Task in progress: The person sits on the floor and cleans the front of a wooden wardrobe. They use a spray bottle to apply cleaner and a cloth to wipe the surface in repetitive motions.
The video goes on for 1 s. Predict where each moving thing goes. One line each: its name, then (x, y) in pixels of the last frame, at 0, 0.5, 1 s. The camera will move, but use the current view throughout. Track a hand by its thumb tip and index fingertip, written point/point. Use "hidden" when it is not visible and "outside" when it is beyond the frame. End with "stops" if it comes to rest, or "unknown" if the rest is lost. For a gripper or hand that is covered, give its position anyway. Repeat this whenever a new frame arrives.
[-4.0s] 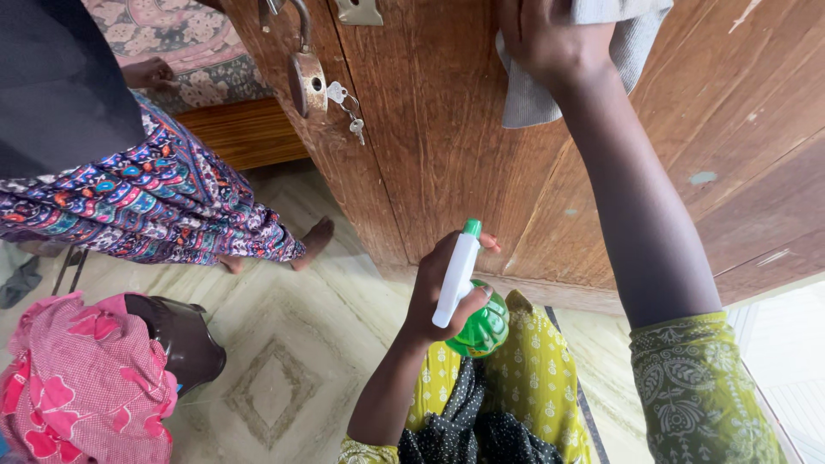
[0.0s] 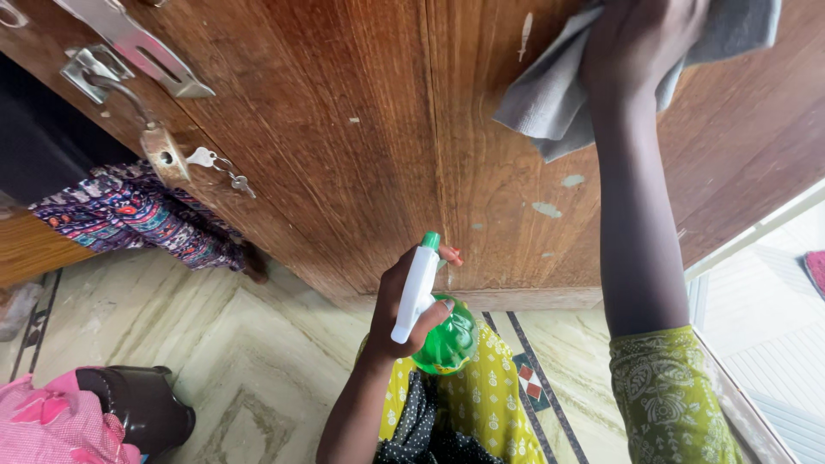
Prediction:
green spray bottle with white trigger head: (436, 318) (425, 323) (414, 330)
left hand: (445, 305)/(445, 241) (436, 310)/(438, 249) (424, 318)/(429, 267)

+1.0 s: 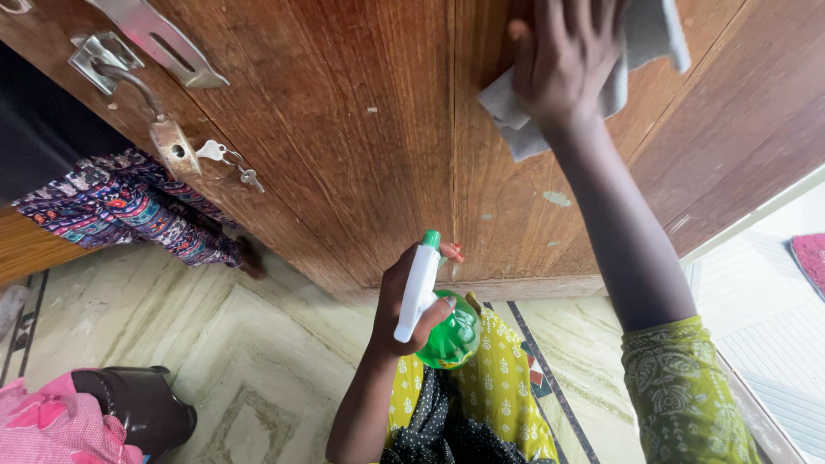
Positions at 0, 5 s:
green spray bottle with white trigger head: (438, 314) (438, 338)
left hand: (448, 303)/(453, 252) (450, 324)/(455, 269)

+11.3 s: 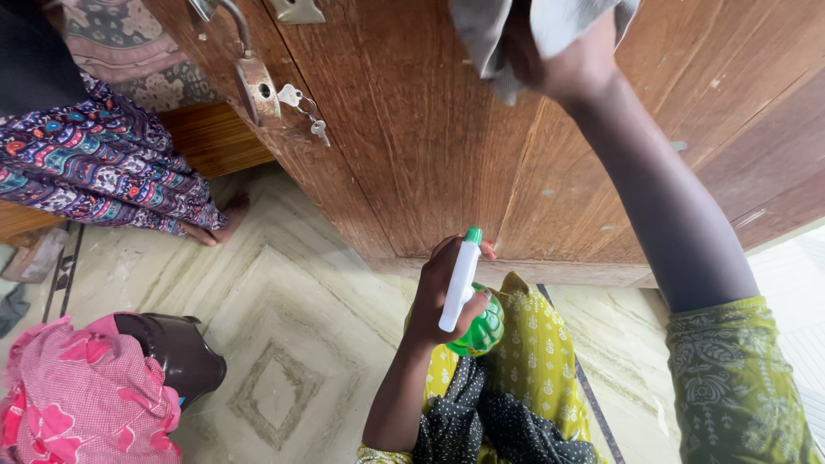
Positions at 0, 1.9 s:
green spray bottle with white trigger head: (469, 307) (630, 203)
grey cleaning cloth: (535, 28) outside
left hand: (482, 297)/(487, 256) (654, 183)/(685, 141)
right hand: (506, 46)/(508, 34) outside

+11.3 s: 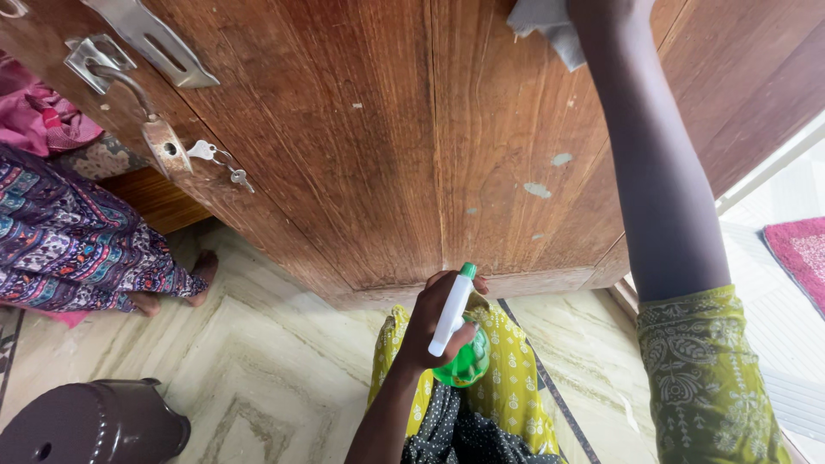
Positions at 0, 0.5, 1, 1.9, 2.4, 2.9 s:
green spray bottle with white trigger head: (458, 340) (471, 336) (490, 340) (456, 343) (436, 344) (441, 347)
grey cleaning cloth: hidden hidden (659, 60) hidden hidden (492, 15)
left hand: (468, 330)/(479, 285) (481, 328)/(493, 289) (502, 331)/(514, 294) (466, 334)/(476, 297) (446, 335)/(449, 281) (450, 338)/(457, 294)

